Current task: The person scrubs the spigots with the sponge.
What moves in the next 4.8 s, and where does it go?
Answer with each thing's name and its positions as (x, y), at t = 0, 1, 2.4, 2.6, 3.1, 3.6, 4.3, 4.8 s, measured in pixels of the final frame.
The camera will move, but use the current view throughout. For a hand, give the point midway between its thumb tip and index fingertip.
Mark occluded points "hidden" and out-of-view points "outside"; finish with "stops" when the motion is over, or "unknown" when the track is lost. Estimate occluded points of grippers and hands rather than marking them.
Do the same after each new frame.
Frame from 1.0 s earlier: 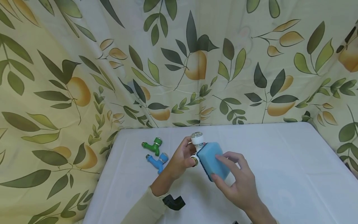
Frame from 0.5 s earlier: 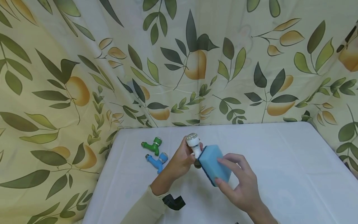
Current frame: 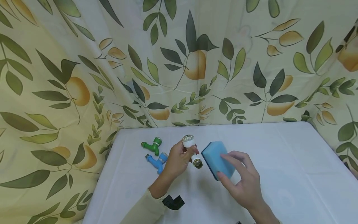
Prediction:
blue sponge: (218, 160) (224, 154) (218, 152) (218, 150) (218, 151) (214, 154) (218, 152) (211, 157)
left hand: (205, 146) (204, 143) (207, 152) stops
right hand: (226, 164) (232, 158) (225, 155) (224, 155) (223, 156) (221, 157) (223, 156) (220, 160)

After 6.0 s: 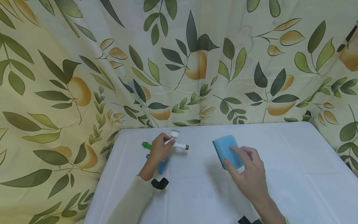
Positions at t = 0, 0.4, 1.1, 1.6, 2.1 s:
left hand: (179, 140) (179, 142) (178, 145) (178, 144) (173, 137)

